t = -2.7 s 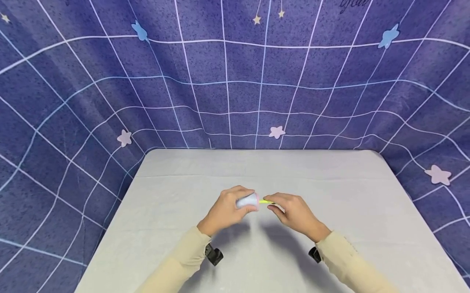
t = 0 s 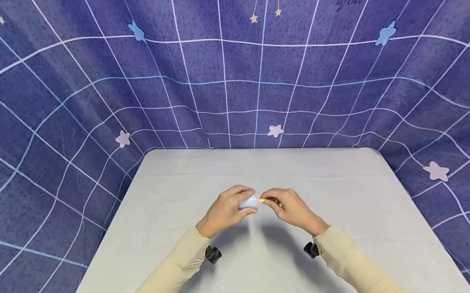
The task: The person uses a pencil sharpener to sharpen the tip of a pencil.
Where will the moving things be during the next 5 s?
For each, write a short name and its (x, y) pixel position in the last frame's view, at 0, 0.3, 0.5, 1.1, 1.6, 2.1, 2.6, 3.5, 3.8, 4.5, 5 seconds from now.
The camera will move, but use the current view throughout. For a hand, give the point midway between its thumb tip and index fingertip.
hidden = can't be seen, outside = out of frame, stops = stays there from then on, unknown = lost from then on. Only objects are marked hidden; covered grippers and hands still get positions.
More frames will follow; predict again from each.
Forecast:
light blue pencil sharpener with pink rim: (249, 202) (244, 197) (243, 204) (249, 199) (243, 201) (241, 204) (247, 199) (244, 197) (242, 199) (251, 212) (250, 208)
yellow pencil: (267, 200) (260, 198) (258, 200) (265, 200) (263, 201) (255, 200) (260, 200) (262, 198) (260, 200) (268, 211) (270, 206)
left hand: (251, 202) (248, 196) (246, 196) (251, 201) (247, 200) (244, 196) (251, 199) (248, 198) (246, 197) (254, 212) (253, 208)
right hand: (257, 202) (261, 196) (260, 197) (258, 202) (255, 202) (257, 198) (261, 199) (259, 197) (262, 198) (263, 213) (260, 209)

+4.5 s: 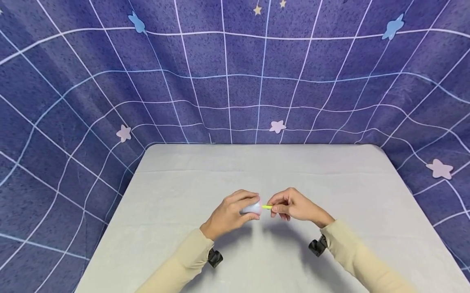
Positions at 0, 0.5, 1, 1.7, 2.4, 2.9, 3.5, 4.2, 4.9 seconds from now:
light blue pencil sharpener with pink rim: (252, 208) (251, 204) (247, 198) (245, 207) (258, 207) (250, 205) (245, 205) (246, 204) (248, 198)
yellow pencil: (269, 208) (272, 203) (265, 200) (260, 205) (271, 205) (273, 205) (261, 202) (267, 208) (269, 198)
left hand: (255, 208) (255, 204) (249, 198) (245, 200) (260, 208) (256, 203) (244, 196) (250, 204) (251, 198)
right hand: (264, 209) (261, 206) (261, 200) (260, 201) (265, 207) (263, 207) (262, 200) (257, 211) (258, 202)

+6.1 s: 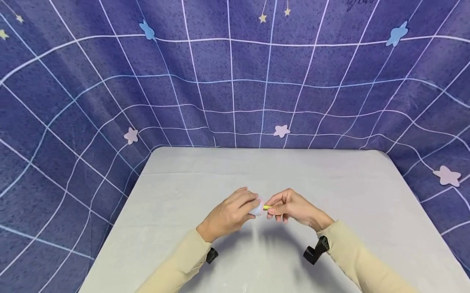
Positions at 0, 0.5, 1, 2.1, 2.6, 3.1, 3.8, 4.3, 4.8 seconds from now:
light blue pencil sharpener with pink rim: (256, 208) (247, 199) (246, 213) (247, 204) (250, 211) (258, 206) (251, 204) (253, 208) (262, 214)
yellow pencil: (269, 208) (268, 201) (261, 214) (262, 206) (265, 210) (270, 205) (268, 204) (267, 209) (272, 212)
left hand: (253, 208) (250, 198) (249, 214) (250, 203) (254, 206) (260, 207) (254, 201) (258, 206) (263, 212)
right hand: (260, 210) (260, 201) (263, 211) (261, 206) (260, 209) (263, 206) (268, 201) (267, 207) (266, 214)

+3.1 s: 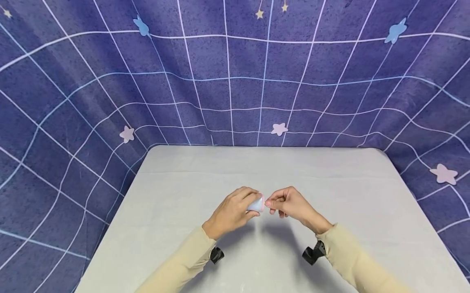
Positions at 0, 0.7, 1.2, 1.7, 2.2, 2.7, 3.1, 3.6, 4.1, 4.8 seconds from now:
light blue pencil sharpener with pink rim: (256, 205) (248, 204) (250, 208) (259, 214) (258, 212) (245, 202) (250, 200) (257, 213) (245, 203) (252, 211)

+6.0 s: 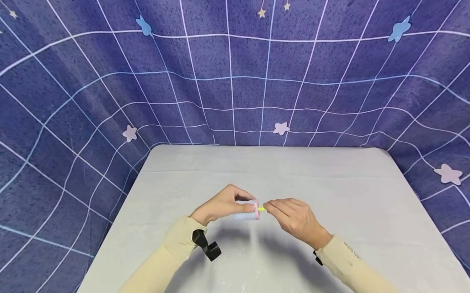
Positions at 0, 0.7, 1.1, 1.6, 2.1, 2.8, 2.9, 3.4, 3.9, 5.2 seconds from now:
light blue pencil sharpener with pink rim: (247, 211) (257, 209) (245, 194) (244, 198) (254, 204) (245, 203) (244, 208) (258, 211) (246, 198) (261, 214)
yellow pencil: (263, 209) (268, 206) (262, 196) (258, 199) (265, 202) (261, 201) (260, 205) (272, 210) (266, 200) (269, 209)
left hand: (252, 207) (256, 208) (250, 196) (250, 197) (254, 203) (250, 198) (250, 200) (258, 210) (252, 199) (259, 211)
right hand: (262, 206) (261, 207) (261, 193) (260, 195) (259, 203) (263, 199) (262, 201) (264, 210) (261, 202) (261, 212)

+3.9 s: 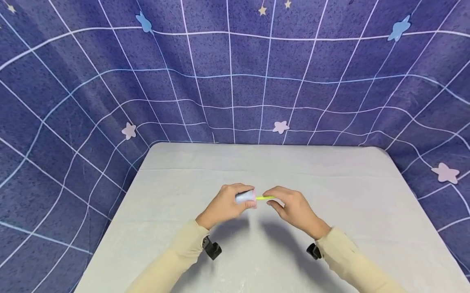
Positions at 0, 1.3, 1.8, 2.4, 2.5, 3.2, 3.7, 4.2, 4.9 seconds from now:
light blue pencil sharpener with pink rim: (246, 196) (260, 212) (247, 204) (261, 214) (261, 216) (247, 204) (254, 206) (259, 212) (250, 206)
yellow pencil: (266, 198) (269, 206) (262, 205) (270, 211) (270, 211) (261, 204) (266, 206) stops
left hand: (252, 197) (259, 209) (253, 202) (261, 212) (261, 214) (253, 200) (258, 208) (259, 209) (256, 204)
right hand: (261, 200) (261, 210) (265, 202) (265, 212) (265, 213) (263, 202) (259, 206) (261, 210) (265, 206)

